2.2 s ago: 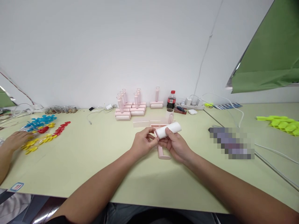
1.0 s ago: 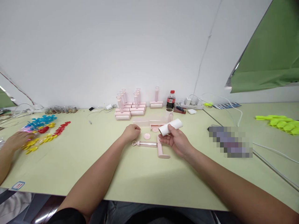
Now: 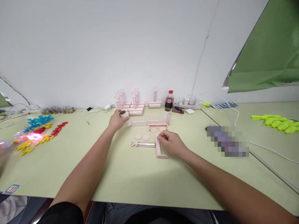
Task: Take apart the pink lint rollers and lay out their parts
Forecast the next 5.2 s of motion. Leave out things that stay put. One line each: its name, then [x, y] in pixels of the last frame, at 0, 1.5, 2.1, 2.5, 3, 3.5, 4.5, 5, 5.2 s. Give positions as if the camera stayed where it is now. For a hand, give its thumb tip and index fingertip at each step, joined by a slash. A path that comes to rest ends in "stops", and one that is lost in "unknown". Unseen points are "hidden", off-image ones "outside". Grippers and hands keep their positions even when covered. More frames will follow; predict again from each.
round pink end cap: [139, 137] [139, 137] [139, 137] [139, 137] [139, 137] [139, 137] [139, 136] [137, 132] [136, 131]
pink roller holder frame: [159, 148] [158, 149] [157, 151] [153, 153] [151, 141] [138, 129] [140, 126] stops
clear roller handle tube: [146, 145] hidden hidden hidden [141, 141] [125, 129] hidden hidden [141, 140]
left hand: [181, 117]/[174, 111] [203, 151]/[206, 151] [204, 154]/[203, 147] [197, 142]/[196, 141] [198, 144]/[198, 145] [181, 130]/[180, 132] [192, 138]/[188, 140] [191, 137]/[192, 135] [199, 144]/[197, 144]
right hand: [210, 137]/[213, 141] [207, 147]/[208, 150] [207, 150]/[215, 158] [206, 151]/[213, 155] [208, 139]/[209, 142] [210, 135]/[209, 138] [208, 142]/[208, 143] stops

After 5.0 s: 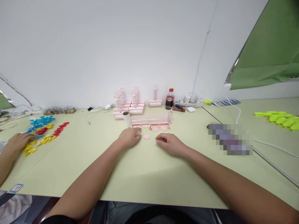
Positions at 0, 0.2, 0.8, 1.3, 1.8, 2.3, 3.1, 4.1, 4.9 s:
clear roller handle tube: hidden [142, 140] [148, 132] [149, 130] [132, 126] [121, 125] [122, 124] [120, 128] [121, 130]
pink handle plug with loop: hidden hidden hidden [160, 142] [158, 149] [155, 149] [152, 149] [131, 128] [128, 133]
left hand: [192, 136]/[193, 134] [200, 143]/[198, 143] [205, 134]/[203, 134] [208, 133]/[204, 135] [183, 119]/[185, 127] [180, 121]/[178, 127] [181, 127]/[177, 124] stops
right hand: [209, 142]/[208, 143] [209, 142]/[208, 142] [208, 144]/[206, 142] [204, 148]/[214, 148] [204, 155]/[208, 152] [204, 150]/[205, 148] [205, 147]/[204, 149] [186, 122]/[187, 123] [183, 124]/[185, 124]

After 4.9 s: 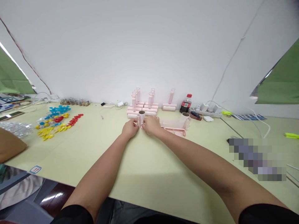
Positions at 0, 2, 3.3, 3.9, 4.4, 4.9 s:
clear roller handle tube: [138, 122] hidden [160, 113] stops
translucent roller cover: [169, 108] hidden [164, 114] [175, 128] stops
white lint paper roll: hidden hidden [185, 122] [193, 118] [188, 118] [164, 125]
pink roller holder frame: [170, 105] hidden [198, 122] [208, 119] [210, 119] [193, 124]
clear roller handle with pink loop: [171, 96] hidden [208, 119] [219, 119] [223, 116] [196, 130]
left hand: [190, 127]/[189, 123] [197, 124]/[197, 119] [209, 129]/[202, 123] [219, 142]/[216, 133] [221, 138]/[218, 127] [219, 139]/[215, 130]

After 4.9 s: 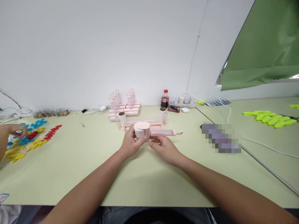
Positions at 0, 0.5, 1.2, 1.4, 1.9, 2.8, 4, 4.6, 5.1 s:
white lint paper roll: [140, 132] [147, 145] [150, 152] [150, 154] [148, 153] [145, 143] [141, 144] [140, 145] [144, 140]
pink roller holder frame: [145, 129] [157, 141] [157, 152] [158, 156] [158, 156] [161, 147] [176, 127] [177, 128] [179, 127]
clear roller handle with pink loop: [163, 133] hidden hidden hidden hidden hidden hidden [194, 145] [191, 144]
round pink end cap: hidden hidden hidden hidden hidden [145, 138] [137, 131] [135, 133] hidden
left hand: [199, 136]/[195, 128] [203, 149]/[204, 139] [211, 157]/[207, 148] [211, 159]/[208, 150] [211, 159]/[207, 151] [206, 146]/[203, 146] [196, 133]/[191, 129] [194, 130]/[192, 130] [193, 127]/[189, 129]
right hand: [201, 142]/[201, 142] [208, 144]/[205, 137] [207, 152]/[206, 148] [208, 154]/[210, 153] [206, 153]/[211, 156] [204, 147]/[207, 137] [229, 128]/[228, 121] [231, 128]/[233, 122] [232, 126]/[235, 119]

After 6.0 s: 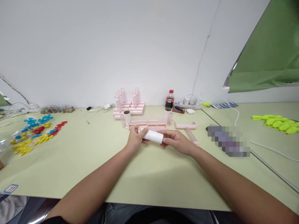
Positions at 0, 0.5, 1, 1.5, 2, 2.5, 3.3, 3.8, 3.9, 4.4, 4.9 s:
white lint paper roll: [152, 136] [153, 133] [151, 130] [152, 130] [174, 125] [175, 125] [173, 126] stops
left hand: [201, 127]/[192, 128] [202, 128]/[192, 128] [197, 123]/[194, 127] [198, 124]/[199, 127] [207, 139]/[210, 141] [207, 147]/[205, 141] [207, 146]/[208, 145] [208, 144]/[207, 133] [208, 146]/[208, 132] [207, 144]/[207, 131] [218, 157]/[220, 150]
right hand: [215, 140]/[207, 134] [217, 139]/[210, 132] [219, 145]/[217, 145] [214, 141]/[212, 129] [227, 126]/[229, 121] [227, 124]/[230, 123] [225, 124]/[230, 122] [221, 146]/[223, 147] [222, 147]/[223, 147] [219, 142]/[224, 144] [239, 130]/[240, 129]

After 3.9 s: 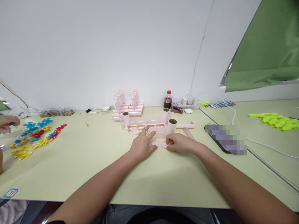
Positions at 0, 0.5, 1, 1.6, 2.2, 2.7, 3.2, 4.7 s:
pink roller holder frame: [185, 126] [185, 126] [181, 125] [184, 123] [186, 107] [148, 141] [149, 144] [149, 132]
clear roller handle with pink loop: [189, 134] [189, 134] [193, 141] [198, 136] [191, 119] [161, 145] [161, 145] [154, 156]
left hand: [207, 146]/[207, 132] [206, 145]/[206, 131] [218, 157]/[219, 150] [214, 147]/[214, 139] [210, 144]/[209, 134] [203, 131]/[207, 132] [206, 145]/[211, 142] [199, 135]/[200, 134]
right hand: [221, 147]/[222, 147] [218, 142]/[222, 144] [238, 130]/[239, 129] [238, 128]/[241, 123] [240, 121]/[244, 116] [218, 147]/[216, 142] [216, 151]/[216, 149] [211, 160]/[208, 159]

